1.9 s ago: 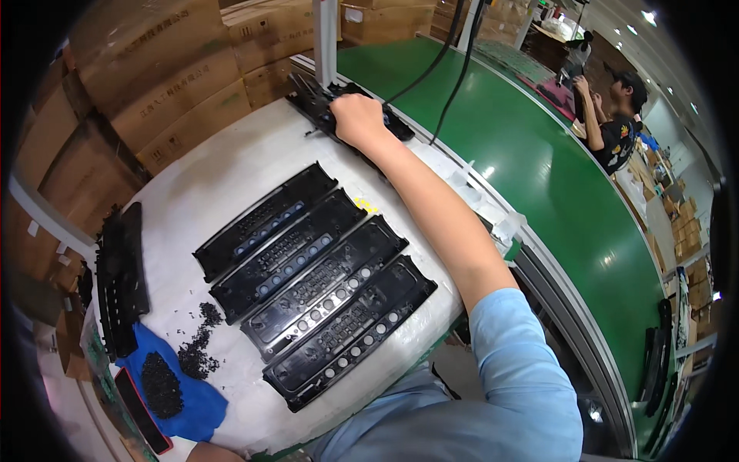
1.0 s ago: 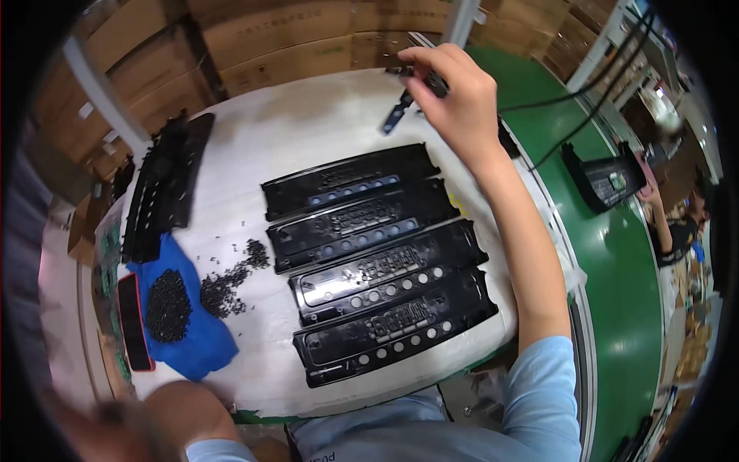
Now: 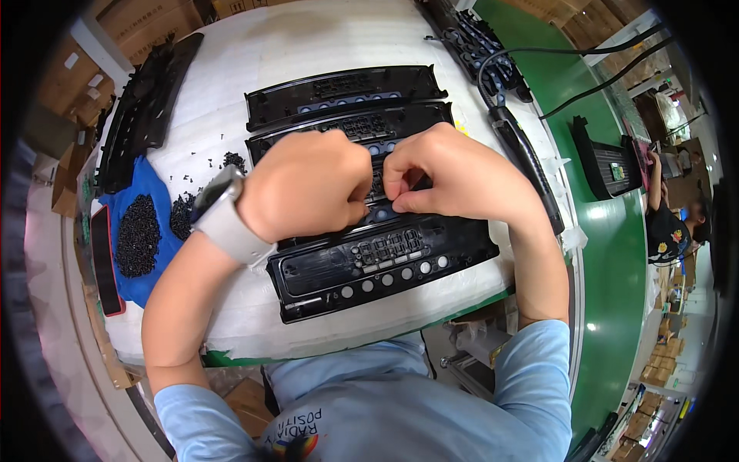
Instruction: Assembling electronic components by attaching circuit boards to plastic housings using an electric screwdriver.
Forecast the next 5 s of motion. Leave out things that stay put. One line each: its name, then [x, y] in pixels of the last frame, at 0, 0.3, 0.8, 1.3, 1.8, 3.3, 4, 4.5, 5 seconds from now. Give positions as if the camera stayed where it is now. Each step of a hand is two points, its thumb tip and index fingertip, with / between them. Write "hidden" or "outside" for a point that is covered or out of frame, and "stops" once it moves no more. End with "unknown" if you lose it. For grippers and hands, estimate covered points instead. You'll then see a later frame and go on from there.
dark blue button strip: [379, 214] [383, 212] [398, 204] stops
dark blue button strip: hidden hidden hidden [460, 32] [387, 111] [345, 305] hidden hidden hidden
clear plastic tray of circuit boards: hidden hidden hidden hidden hidden hidden [116, 262] [121, 253] [132, 255]
left hand: [357, 203]/[345, 200] [356, 208]/[338, 201] [356, 206]/[345, 197] [370, 158]/[349, 146] [396, 155]/[399, 120] [347, 305]/[336, 295] [146, 303]/[136, 307] [150, 293]/[139, 285] [143, 327]/[140, 321]
right hand: [408, 203]/[408, 190] [416, 202]/[415, 194] [428, 128]/[419, 116] [465, 30]/[465, 20] [430, 100]/[440, 57] [409, 296]/[412, 276] [230, 336]/[223, 336] [221, 326]/[221, 326] [221, 330]/[219, 330]

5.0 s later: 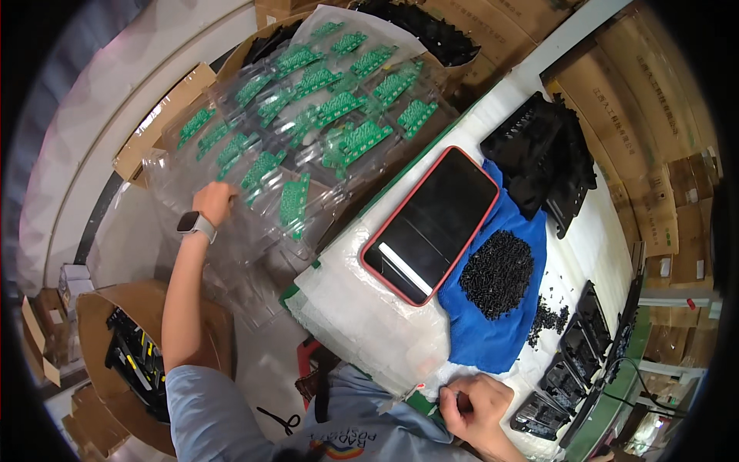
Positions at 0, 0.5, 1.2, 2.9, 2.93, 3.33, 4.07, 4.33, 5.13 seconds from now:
clear plastic tray of circuit boards: [312, 144] [359, 120] [359, 120] [359, 120] [359, 120] [359, 120] hidden hidden hidden
green circuit board: hidden hidden hidden hidden hidden hidden [597, 379] [630, 324] [579, 325]
green circuit board: hidden [367, 151] [350, 117] [315, 66] [314, 62] [326, 28] [601, 369] [614, 312] [608, 311]
left hand: [231, 200]/[235, 192] [358, 169]/[355, 129] [332, 128]/[337, 101] [307, 81]/[299, 60] [307, 79]/[298, 57] [326, 46]/[333, 32] [585, 399]/[600, 365] [620, 334]/[612, 311] [599, 350]/[604, 317]
right hand: [445, 388]/[456, 393] [442, 391]/[452, 398] [453, 393]/[448, 388] [439, 386]/[447, 397] [442, 383]/[451, 394] [441, 358]/[449, 364] [597, 400]/[608, 372] [638, 346]/[638, 334] [600, 332]/[601, 322]

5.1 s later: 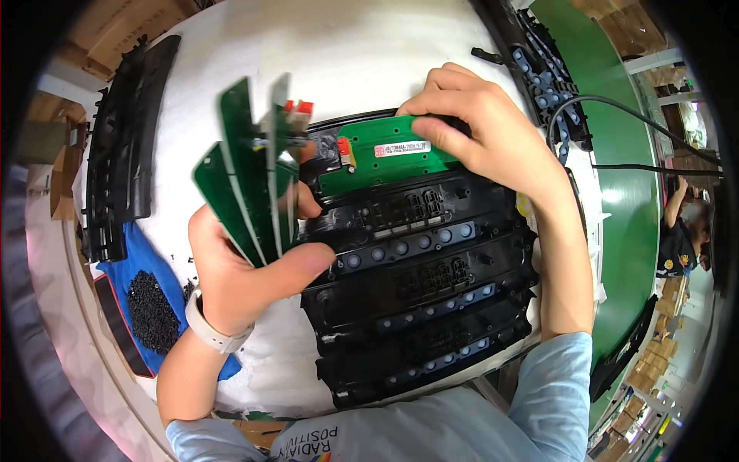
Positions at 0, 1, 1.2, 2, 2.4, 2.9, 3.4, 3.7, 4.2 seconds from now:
green circuit board: hidden [302, 148] [281, 146] [330, 189] [435, 242] [427, 226] [426, 230] [418, 232] [421, 236]
green circuit board: hidden [252, 164] [251, 188] [272, 131] [282, 188] [284, 190] [239, 208] [249, 211] [256, 209]
green circuit board: [237, 196] [225, 203] [222, 198] [250, 195] [250, 206] [253, 204] [194, 199] [196, 196] [201, 195]
left hand: [333, 251]/[299, 169] [274, 218]/[225, 140] [310, 249]/[266, 147] [357, 230]/[303, 149] [340, 209]/[314, 154] [333, 213]/[315, 156] [188, 195]/[270, 140] [216, 194]/[281, 145] [233, 198]/[285, 147]
right hand: [425, 131]/[412, 113] [426, 147]/[417, 113] [431, 148]/[424, 104] [389, 151]/[375, 118] [437, 141]/[419, 117] [452, 217]/[461, 185] [435, 216]/[434, 193] [430, 211]/[427, 190] [429, 217]/[426, 196]

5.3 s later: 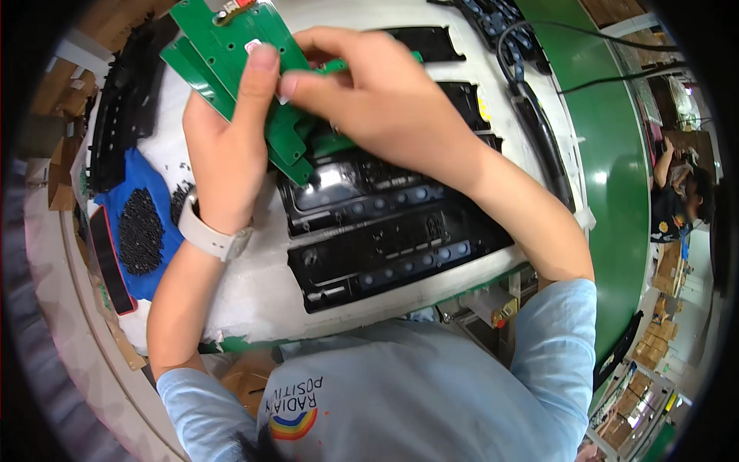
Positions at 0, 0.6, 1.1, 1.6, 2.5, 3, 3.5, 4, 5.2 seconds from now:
green circuit board: [248, 58] [403, 188] [399, 182] [399, 175] stops
green circuit board: [208, 83] [242, 117] [279, 134] [316, 166] [414, 267] [422, 270] [418, 265] [405, 243] [406, 240]
black electric screwdriver: [542, 141] [542, 141] [542, 141] [542, 141] [542, 141] [542, 141] [542, 141] [542, 141] [578, 107]
handful of small black screws: hidden hidden hidden hidden hidden hidden hidden [204, 183] [297, 121]
left hand: [259, 53]/[276, 50] [211, 76]/[249, 54] [257, 82]/[299, 66] [271, 131]/[335, 55] [374, 174]/[392, 135] [368, 266]/[421, 215] [368, 263]/[408, 215] [219, 186]/[206, 166] [280, 103]/[302, 106]
right hand: [289, 88]/[295, 77] [422, 173]/[413, 157] [431, 173]/[424, 136] [381, 174]/[365, 138] [432, 244]/[418, 234] [458, 254]/[460, 238] [447, 284]/[446, 262] [435, 267]/[432, 248] [604, 92]/[554, 46]

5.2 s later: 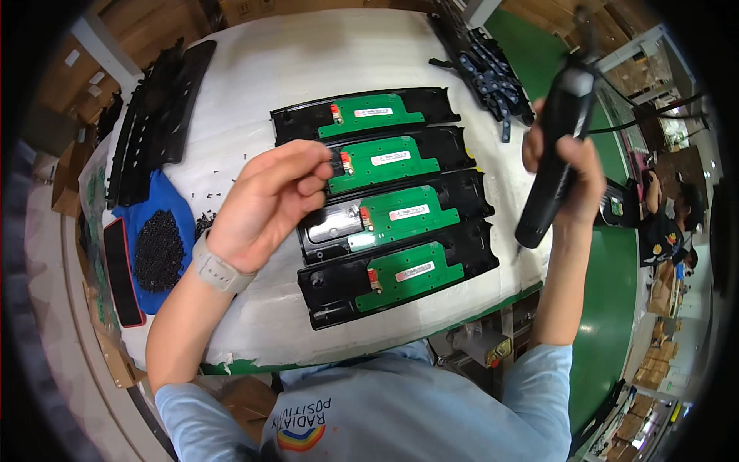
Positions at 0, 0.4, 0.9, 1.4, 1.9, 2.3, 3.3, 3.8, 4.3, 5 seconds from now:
black electric screwdriver: [558, 150] [478, 50] [462, 75] outside outside outside [443, 23] [430, 19] [413, 5] [394, 13]
handful of small black screws: [323, 167] [318, 165] [338, 180] [292, 152] [292, 152] [288, 156] [307, 167] [309, 167] [277, 156] [293, 161]
left hand: [311, 151]/[328, 155] [307, 147]/[327, 151] [340, 174]/[345, 184] [285, 136]/[306, 129] [285, 131]/[304, 142] [288, 132]/[302, 142] [317, 158]/[310, 167] [313, 159]/[310, 168] [274, 141]/[289, 135] [294, 146]/[301, 146]
right hand: [571, 136]/[533, 101] outside [541, 9]/outside outside outside [312, 5]/[332, 23] outside outside [358, 0]/[365, 16] [331, 32]/[342, 29]

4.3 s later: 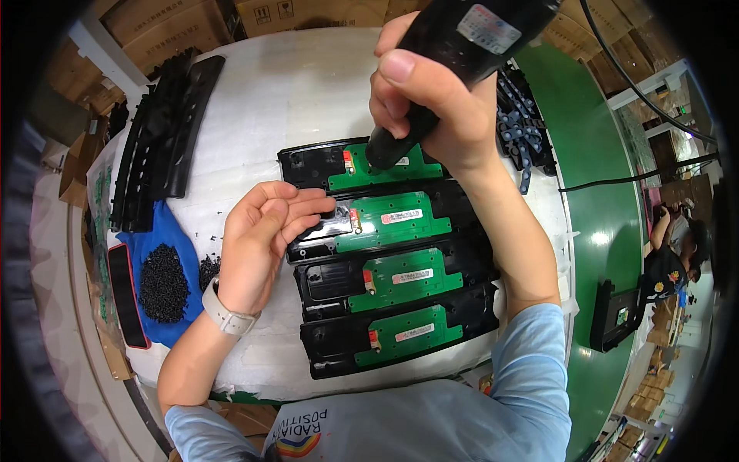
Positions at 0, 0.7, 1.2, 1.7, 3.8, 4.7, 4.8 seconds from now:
black electric screwdriver: [448, 67] [422, 74] [484, 104] [460, 111] [499, 123] [498, 87] [494, 87]
handful of small black screws: [284, 209] [301, 217] [305, 220] [313, 231] [319, 234] [280, 205] [283, 207]
left hand: [281, 193]/[298, 186] [302, 202]/[309, 201] [310, 209]/[315, 214] [320, 226]/[323, 227] [325, 228]/[324, 230] [281, 191]/[297, 183] [284, 190]/[303, 190]
right hand: [379, 58]/[387, 76] [344, 101]/[357, 88] [535, 34]/[464, 4] [529, 37]/[459, 20] [582, 71]/[491, 25] [460, 68]/[448, 57] [456, 68]/[445, 63]

